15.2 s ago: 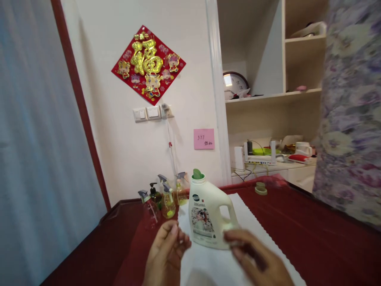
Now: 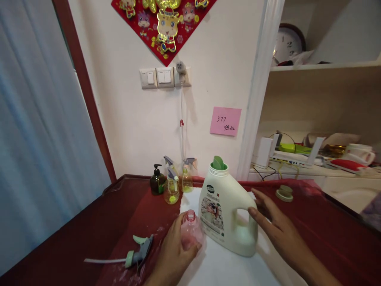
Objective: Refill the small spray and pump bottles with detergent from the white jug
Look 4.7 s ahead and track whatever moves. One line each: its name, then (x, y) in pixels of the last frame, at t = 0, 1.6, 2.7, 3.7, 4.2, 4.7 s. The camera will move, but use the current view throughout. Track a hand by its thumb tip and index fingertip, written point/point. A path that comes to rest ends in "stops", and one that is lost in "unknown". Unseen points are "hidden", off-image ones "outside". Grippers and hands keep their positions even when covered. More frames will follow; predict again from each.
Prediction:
white detergent jug: (226, 211) (262, 219) (255, 210) (253, 208) stops
right hand: (251, 205)/(250, 191) (251, 232)/(250, 208) (241, 223)/(242, 204) (241, 220)/(240, 202) stops

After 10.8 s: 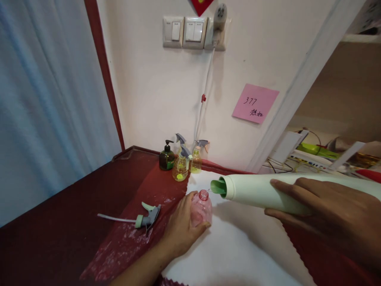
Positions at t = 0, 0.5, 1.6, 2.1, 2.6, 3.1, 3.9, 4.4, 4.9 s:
white detergent jug: (294, 195) (294, 195) (295, 194) (295, 195) (295, 195) (293, 200) (241, 177) stops
left hand: (205, 223)/(196, 194) (205, 223)/(195, 193) (204, 222)/(196, 193) (204, 222)/(195, 193) (204, 223)/(196, 193) (204, 222)/(195, 192) (202, 217)/(192, 190) stops
right hand: (282, 205)/(280, 186) (282, 208)/(280, 186) (282, 205)/(280, 185) (282, 206)/(280, 186) (281, 206)/(279, 187) (270, 208)/(271, 189) (260, 168)/(263, 167) (260, 175)/(268, 168) (197, 222)/(203, 189)

